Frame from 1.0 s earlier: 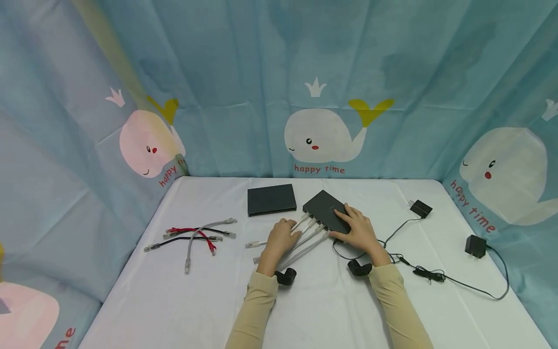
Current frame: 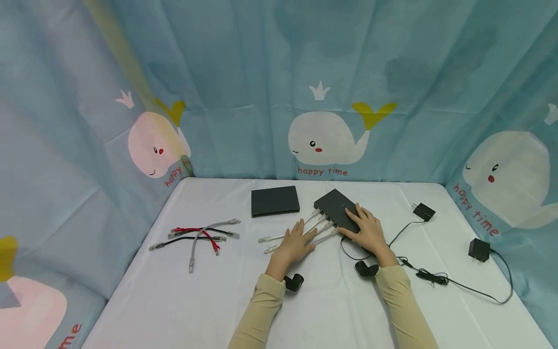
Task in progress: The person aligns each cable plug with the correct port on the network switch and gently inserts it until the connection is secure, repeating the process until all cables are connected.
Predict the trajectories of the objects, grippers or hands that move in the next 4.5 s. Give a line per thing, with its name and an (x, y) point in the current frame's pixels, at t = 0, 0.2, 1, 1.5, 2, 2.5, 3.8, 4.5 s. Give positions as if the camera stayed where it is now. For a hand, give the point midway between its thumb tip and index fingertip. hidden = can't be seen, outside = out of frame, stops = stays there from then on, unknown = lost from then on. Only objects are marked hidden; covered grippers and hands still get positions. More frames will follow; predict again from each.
black network switch with white cables: (337, 209) (339, 209) (358, 204) (372, 201) (380, 199) (382, 195) stops
left hand: (311, 239) (313, 237) (322, 231) (323, 225) unknown
right hand: (339, 221) (341, 220) (358, 215) (371, 210) (378, 206) (379, 201) (352, 194) (293, 205)

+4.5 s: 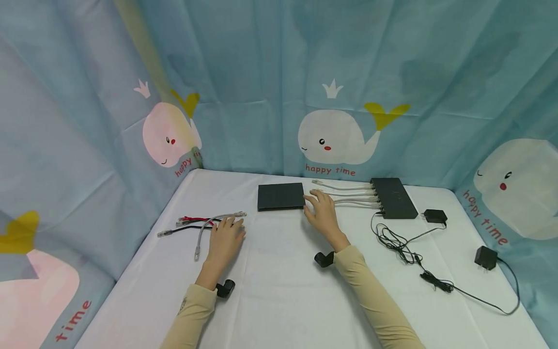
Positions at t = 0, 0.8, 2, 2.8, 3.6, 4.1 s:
black network switch: (281, 196) (281, 196) (281, 195) (281, 197) (283, 207) (285, 213)
left hand: (237, 227) (209, 229) (259, 213) (263, 209) (264, 219) (265, 225)
right hand: (299, 202) (294, 201) (293, 198) (293, 203) (295, 215) (298, 223)

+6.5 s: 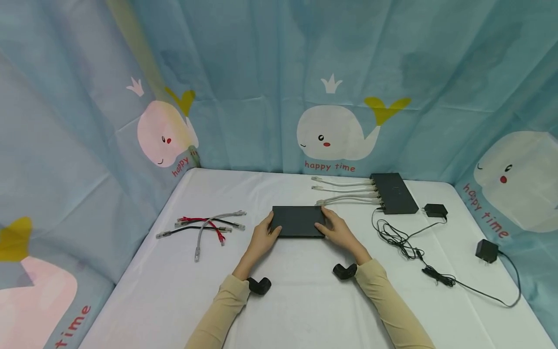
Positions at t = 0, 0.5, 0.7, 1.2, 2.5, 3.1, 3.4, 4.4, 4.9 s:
black network switch: (298, 221) (301, 224) (301, 223) (302, 225) (310, 230) (318, 231) (321, 232) stops
left hand: (271, 220) (274, 223) (273, 220) (275, 215) (284, 233) (295, 243) (298, 246) (310, 256) (302, 237)
right hand: (314, 216) (317, 217) (316, 219) (316, 229) (331, 224) (333, 221) (331, 222) (318, 221) (322, 231)

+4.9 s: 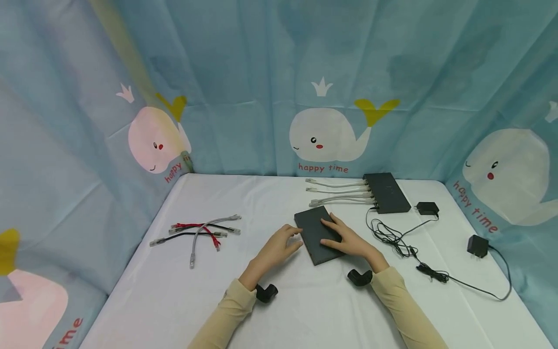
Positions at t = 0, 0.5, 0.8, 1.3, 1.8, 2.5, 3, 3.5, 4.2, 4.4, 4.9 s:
black network switch: (318, 235) (319, 235) (318, 235) (319, 233) (318, 231) (314, 226) stops
left hand: (298, 239) (299, 224) (300, 224) (299, 226) (294, 233) (289, 243) (291, 247) (293, 244) (310, 228) (309, 227) unknown
right hand: (318, 232) (317, 246) (312, 250) (313, 250) (316, 252) (326, 240) (327, 233) (328, 230) (361, 225) (371, 227) (395, 238)

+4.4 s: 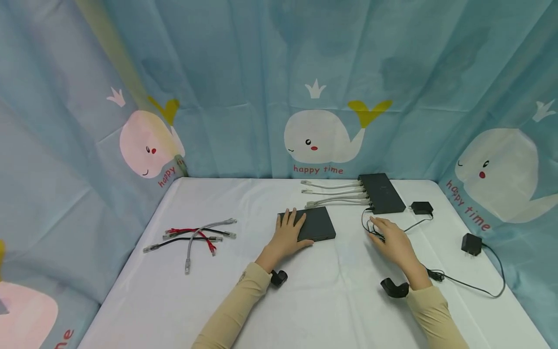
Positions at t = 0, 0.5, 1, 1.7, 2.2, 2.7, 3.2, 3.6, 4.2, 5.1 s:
right hand: (367, 228) (391, 238) (404, 252) (423, 261) (421, 250) (401, 245) (383, 247) (371, 249) (352, 252) (328, 252)

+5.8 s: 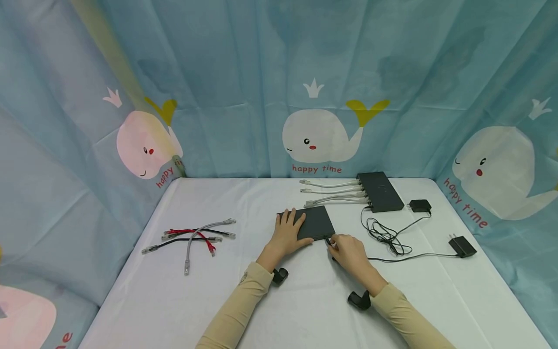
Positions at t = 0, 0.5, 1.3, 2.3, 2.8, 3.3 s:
right hand: (325, 248) (324, 246) (323, 245) (320, 240) (315, 240) (311, 235)

